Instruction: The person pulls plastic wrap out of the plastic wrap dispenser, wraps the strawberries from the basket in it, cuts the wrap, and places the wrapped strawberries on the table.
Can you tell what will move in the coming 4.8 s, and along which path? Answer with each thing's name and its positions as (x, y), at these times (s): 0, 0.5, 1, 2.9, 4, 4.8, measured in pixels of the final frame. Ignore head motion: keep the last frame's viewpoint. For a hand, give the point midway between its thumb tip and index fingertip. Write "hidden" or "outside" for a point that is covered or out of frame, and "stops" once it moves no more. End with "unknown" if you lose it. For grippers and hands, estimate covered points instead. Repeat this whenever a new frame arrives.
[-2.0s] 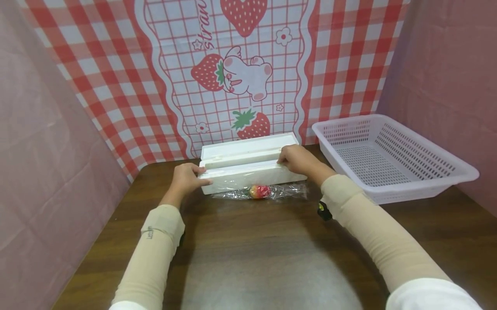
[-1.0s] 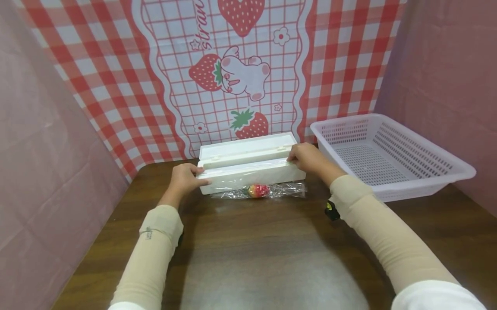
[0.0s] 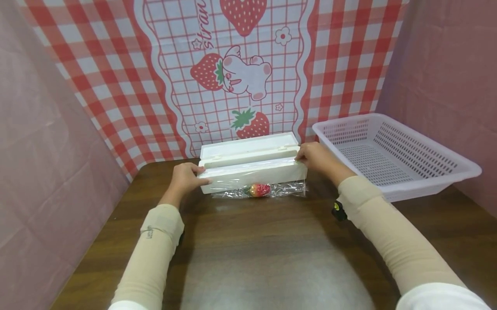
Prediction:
red and yellow strawberry: (259, 189) (259, 189) (259, 189) (253, 194) (265, 220) (264, 219)
clear plastic wrap sheet: (262, 188) (262, 188) (262, 188) (250, 191) (259, 222) (260, 219)
right hand: (303, 160) (307, 159) (306, 159) (264, 192) (275, 213) (275, 220)

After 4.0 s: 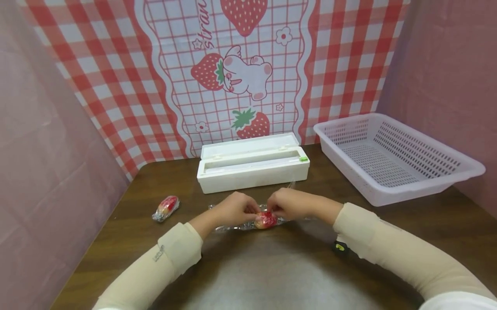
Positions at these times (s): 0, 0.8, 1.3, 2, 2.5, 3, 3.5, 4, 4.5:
red and yellow strawberry: (265, 220) (264, 220) (265, 222) (262, 213) (263, 213) (262, 213) (263, 214) (264, 216) (265, 193)
clear plastic wrap sheet: (259, 222) (261, 219) (263, 222) (256, 215) (259, 213) (266, 213) (268, 214) (268, 215) (268, 192)
left hand: (264, 215) (264, 222) (264, 218) (255, 206) (238, 221) (261, 208) (265, 213) (270, 217) (270, 197)
right hand: (275, 213) (275, 220) (275, 219) (275, 201) (295, 207) (293, 209) (302, 210) (295, 200) (287, 187)

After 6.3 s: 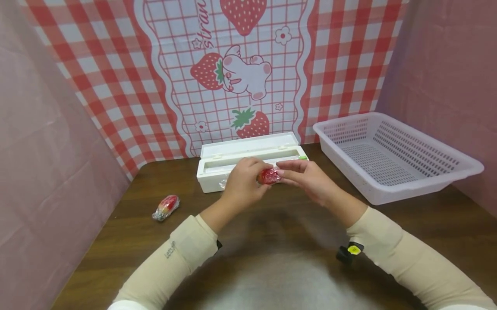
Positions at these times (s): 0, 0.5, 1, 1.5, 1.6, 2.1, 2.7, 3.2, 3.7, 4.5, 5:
red and yellow strawberry: (268, 176) (270, 177) (281, 169) (276, 171) (276, 171) (272, 173) (273, 175) (272, 177) (272, 178) (266, 189) (258, 195)
clear plastic wrap sheet: (268, 176) (270, 177) (272, 169) (272, 171) (272, 171) (270, 173) (270, 175) (269, 177) (270, 178) (265, 189) (259, 195)
left hand: (276, 176) (277, 177) (254, 163) (261, 166) (263, 165) (267, 166) (267, 168) (265, 171) (266, 170) (272, 191) (262, 200)
right hand: (282, 169) (278, 174) (291, 167) (289, 168) (288, 169) (285, 170) (282, 171) (283, 175) (283, 175) (278, 184) (274, 190)

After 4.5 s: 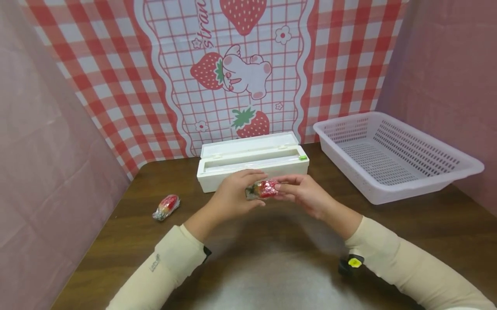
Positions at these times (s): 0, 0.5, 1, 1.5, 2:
red and yellow strawberry: (266, 189) (258, 195) (217, 200) (191, 211) (182, 221)
clear plastic wrap sheet: (265, 189) (259, 195) (218, 200) (192, 211) (182, 221)
left hand: (272, 190) (262, 200) (222, 203) (196, 214) (186, 222)
right hand: (278, 183) (274, 190) (285, 188) (293, 189) (295, 192)

